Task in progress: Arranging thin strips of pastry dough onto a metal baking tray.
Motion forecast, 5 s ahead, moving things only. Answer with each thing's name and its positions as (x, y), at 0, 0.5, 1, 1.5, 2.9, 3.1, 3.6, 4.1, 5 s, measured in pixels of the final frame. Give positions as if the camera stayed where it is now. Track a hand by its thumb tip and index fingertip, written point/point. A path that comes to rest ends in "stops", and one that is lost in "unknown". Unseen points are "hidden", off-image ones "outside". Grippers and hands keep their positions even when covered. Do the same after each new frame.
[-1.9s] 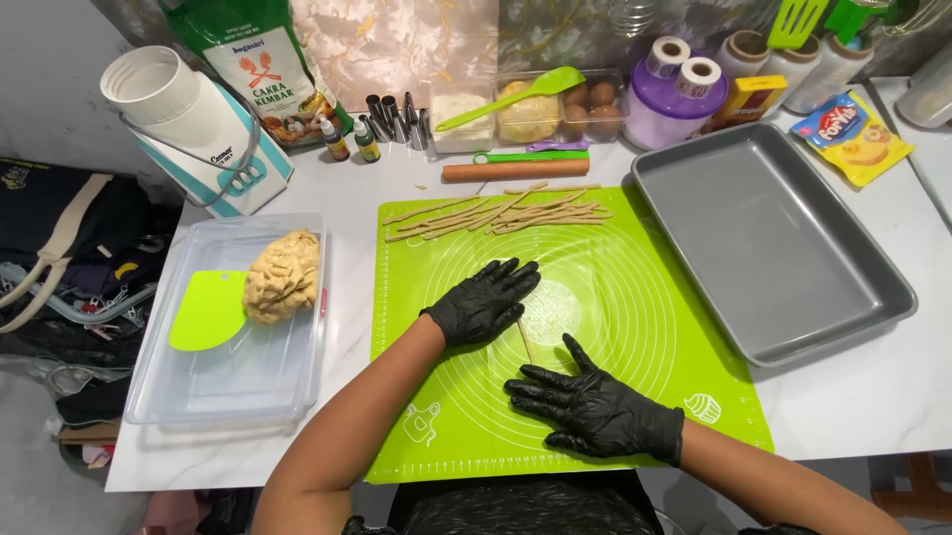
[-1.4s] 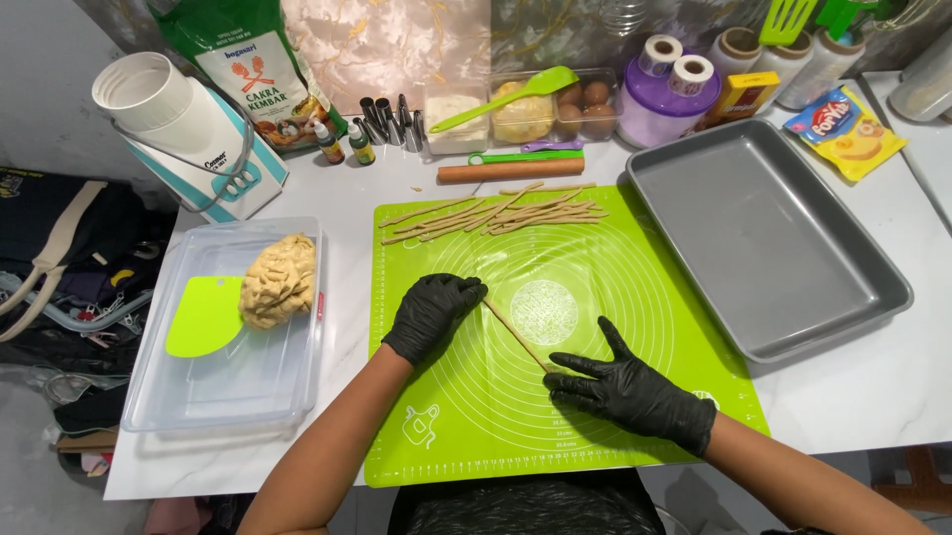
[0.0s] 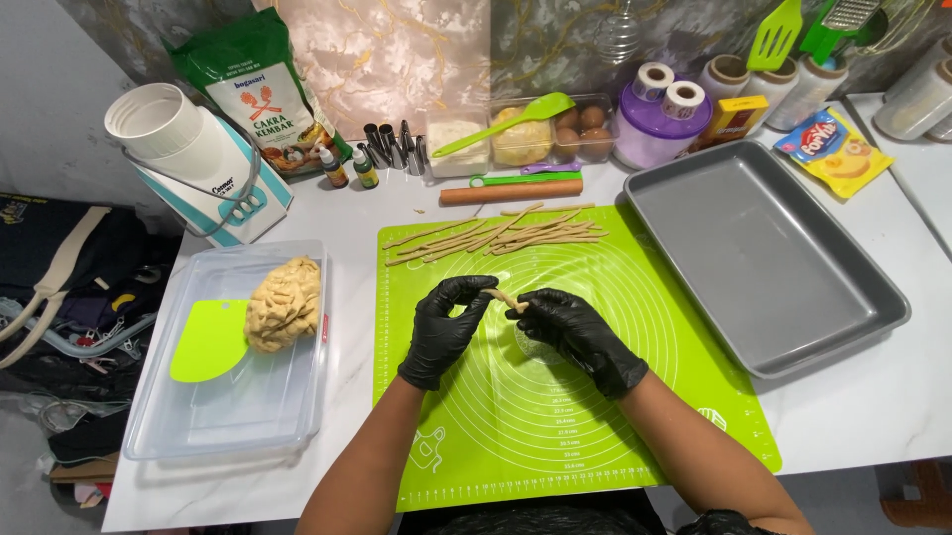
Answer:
thin pastry dough strip: (504, 299) (508, 296) (510, 300) (510, 300) (513, 304) (570, 300) (660, 186) (648, 213) (653, 218)
left hand: (488, 286)/(489, 277) (489, 295)/(490, 279) (490, 294)/(490, 292) (488, 293)/(488, 275) (495, 297)/(502, 297) (499, 307)/(513, 291) (492, 308)/(509, 288) (494, 308)/(509, 291) (475, 286)/(488, 278)
right hand: (523, 302)/(517, 298) (528, 303)/(530, 291) (532, 306)/(532, 295) (529, 301)/(532, 282) (535, 308)/(531, 294) (576, 294)/(567, 282) (673, 166)/(668, 158) (657, 224)/(662, 213) (575, 232)/(571, 218)

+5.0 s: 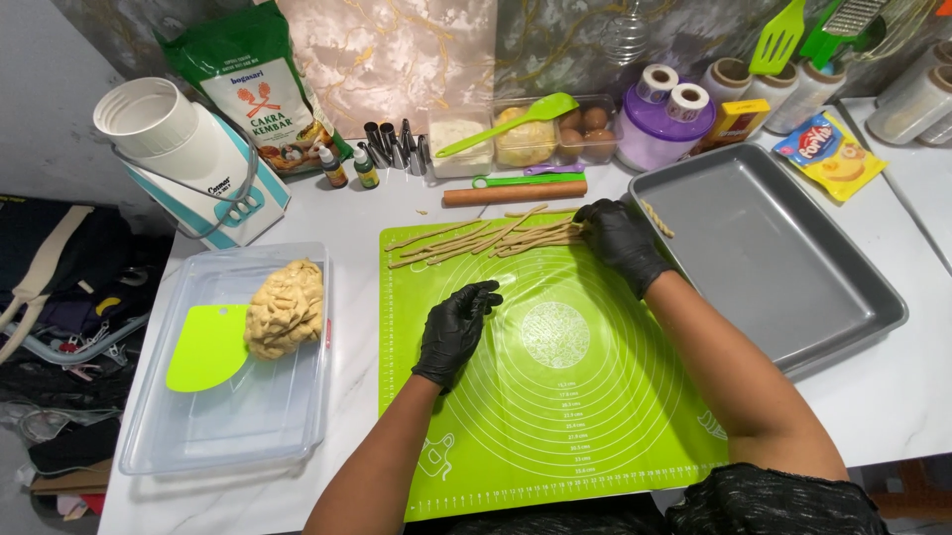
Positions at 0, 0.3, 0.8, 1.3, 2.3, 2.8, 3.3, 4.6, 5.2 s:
thin pastry dough strip: hidden hidden (504, 269) (544, 337) (540, 316) (538, 306) (545, 338) (544, 325) (554, 346)
left hand: (487, 290)/(499, 282) (484, 291)/(496, 283) (512, 310)/(473, 252) (500, 355)/(510, 343) (562, 402)/(552, 346) (518, 295)/(514, 271) (493, 346)/(491, 340) (509, 334)/(507, 308) (510, 397)/(506, 393)
right hand: (581, 234)/(577, 220) (576, 233)/(579, 231) (512, 265)/(509, 250) (580, 338)/(574, 330) (543, 399)/(542, 344) (550, 282)/(545, 263) (597, 330)/(599, 321) (566, 309)/(562, 289) (587, 303)/(584, 293)

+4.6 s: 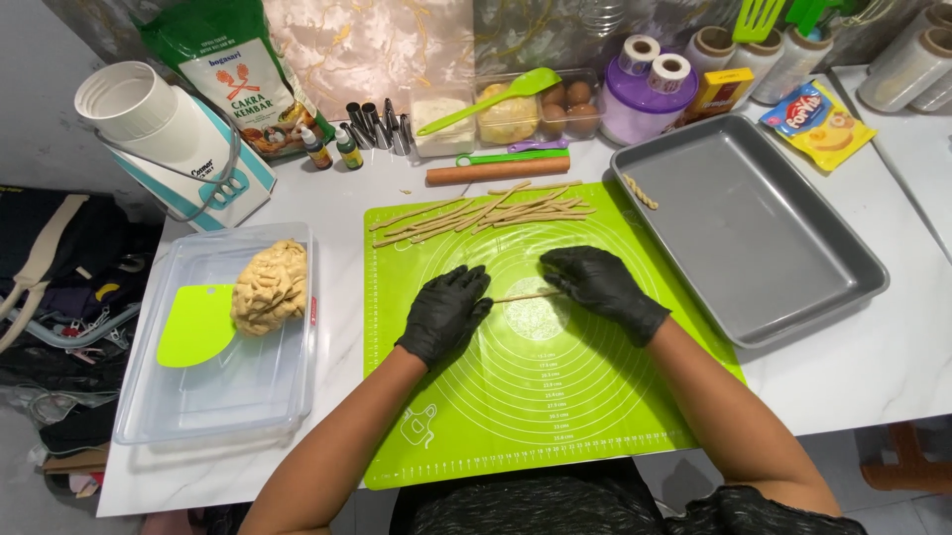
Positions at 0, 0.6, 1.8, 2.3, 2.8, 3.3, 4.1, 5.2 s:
thin pastry dough strip: (525, 297) (534, 317) (530, 344) (525, 337) (525, 322) (522, 314) (526, 291) (510, 288)
left hand: (490, 306)/(489, 281) (490, 366)/(486, 362) (559, 476)/(580, 413) (482, 328)/(502, 286) (492, 306)/(508, 275) (497, 279)/(497, 275) (515, 298)/(524, 286) (486, 274)/(494, 269)
right hand: (545, 280)/(542, 261) (567, 275)/(563, 265) (455, 273)/(445, 230) (533, 305)/(514, 266) (552, 432)/(523, 390) (551, 394)/(545, 390) (518, 291)/(530, 268) (528, 291)/(531, 275)

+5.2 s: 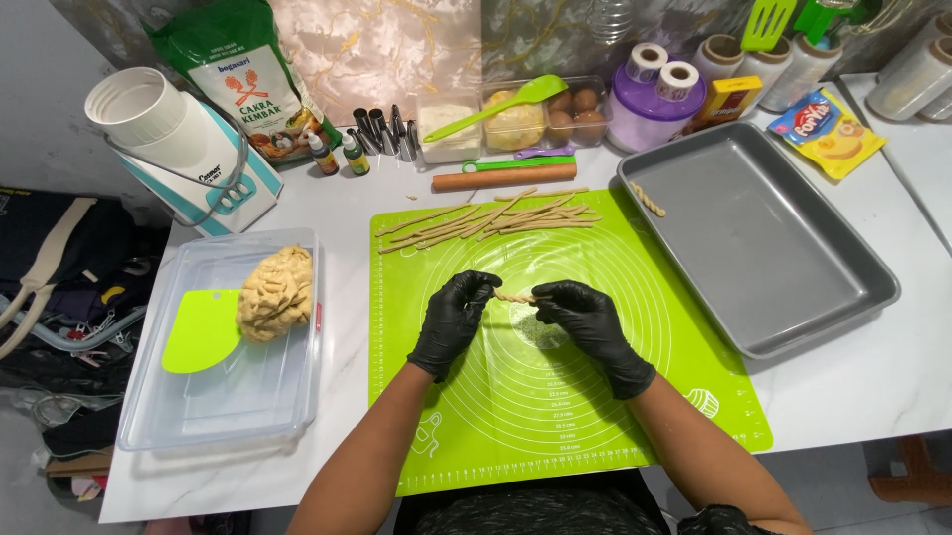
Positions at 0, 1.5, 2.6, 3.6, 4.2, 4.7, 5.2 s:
thin pastry dough strip: (515, 299) (516, 296) (666, 160) (656, 197) stops
left hand: (490, 285)/(498, 279) (500, 289)/(501, 287) (514, 311)/(526, 289) (520, 310)/(531, 293) (499, 290)/(507, 272) (499, 290)/(506, 273) (490, 287)/(461, 239)
right hand: (533, 302)/(536, 286) (538, 300)/(534, 290) (670, 144)/(670, 141) (675, 202)/(673, 193) (593, 227)/(593, 225) (579, 211)/(576, 201) (503, 233)/(505, 231)

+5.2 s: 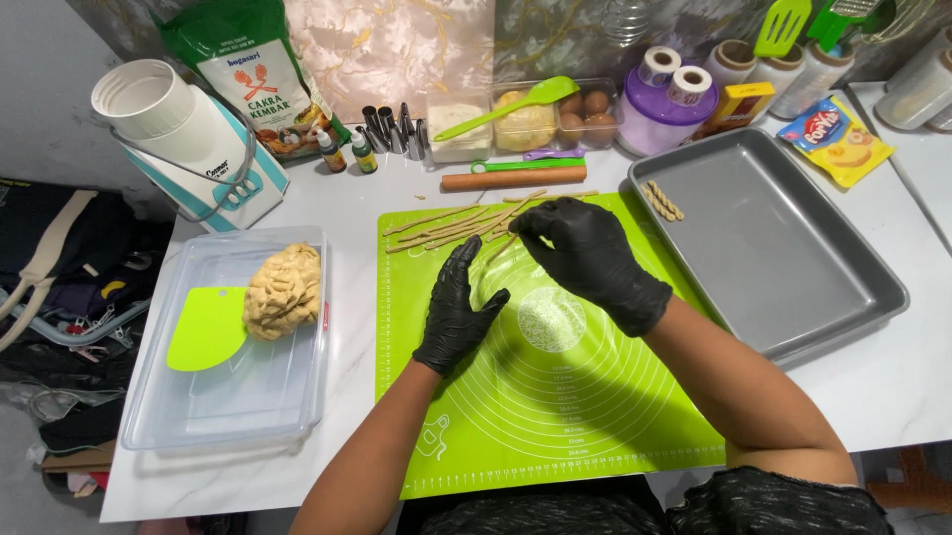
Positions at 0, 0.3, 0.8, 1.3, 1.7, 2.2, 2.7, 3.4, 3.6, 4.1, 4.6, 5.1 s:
thin pastry dough strip: (501, 248) (540, 305) (545, 351) (542, 327) (540, 309) (538, 288) (547, 339) (545, 358) (543, 363) (536, 324) (547, 350) (554, 351)
left hand: (505, 288)/(476, 239) (511, 327)/(516, 312) (484, 364)/(485, 335) (555, 393)/(545, 331) (537, 292)/(525, 247) (495, 309)/(492, 303) (525, 398)/(526, 346) (581, 487)/(596, 417) (570, 493)/(589, 425) (505, 315)/(526, 278) (520, 325)/(537, 295) (514, 310)/(519, 303)
right hand: (522, 235)/(524, 233) (581, 291)/(577, 283) (608, 353)/(598, 333) (543, 385)/(538, 332) (531, 283)/(523, 248) (577, 290)/(579, 282) (590, 296)/(581, 268) (475, 302)/(455, 262) (466, 296)/(449, 254) (535, 413)/(507, 364) (590, 453)/(555, 406) (630, 409)/(591, 400)

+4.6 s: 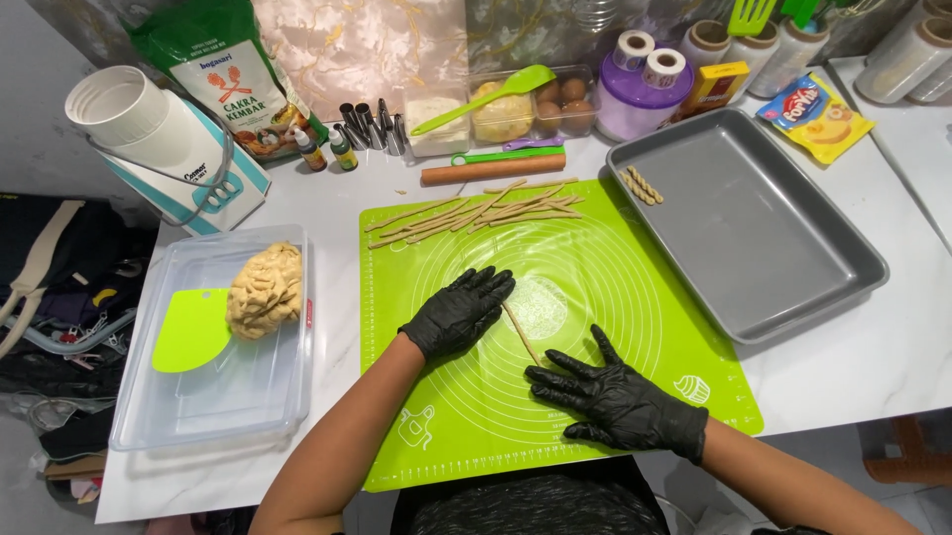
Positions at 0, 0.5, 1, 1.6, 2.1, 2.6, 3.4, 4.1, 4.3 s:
thin pastry dough strip: (522, 336) (532, 337) (535, 324) (508, 289) (494, 275) stops
left hand: (497, 313)/(513, 282) (492, 298)/(497, 291) (501, 295)/(502, 287) (495, 277)/(498, 265) (476, 264)/(476, 253) (478, 268)/(481, 254) (475, 270)/(477, 268) stops
right hand: (564, 435)/(530, 390) (606, 390)/(566, 383) (561, 337)/(558, 330) (514, 256)/(492, 253) (508, 281)/(509, 268) (506, 285)/(511, 260) (509, 280)/(511, 264) (513, 275)/(515, 259) (511, 277)/(516, 254)

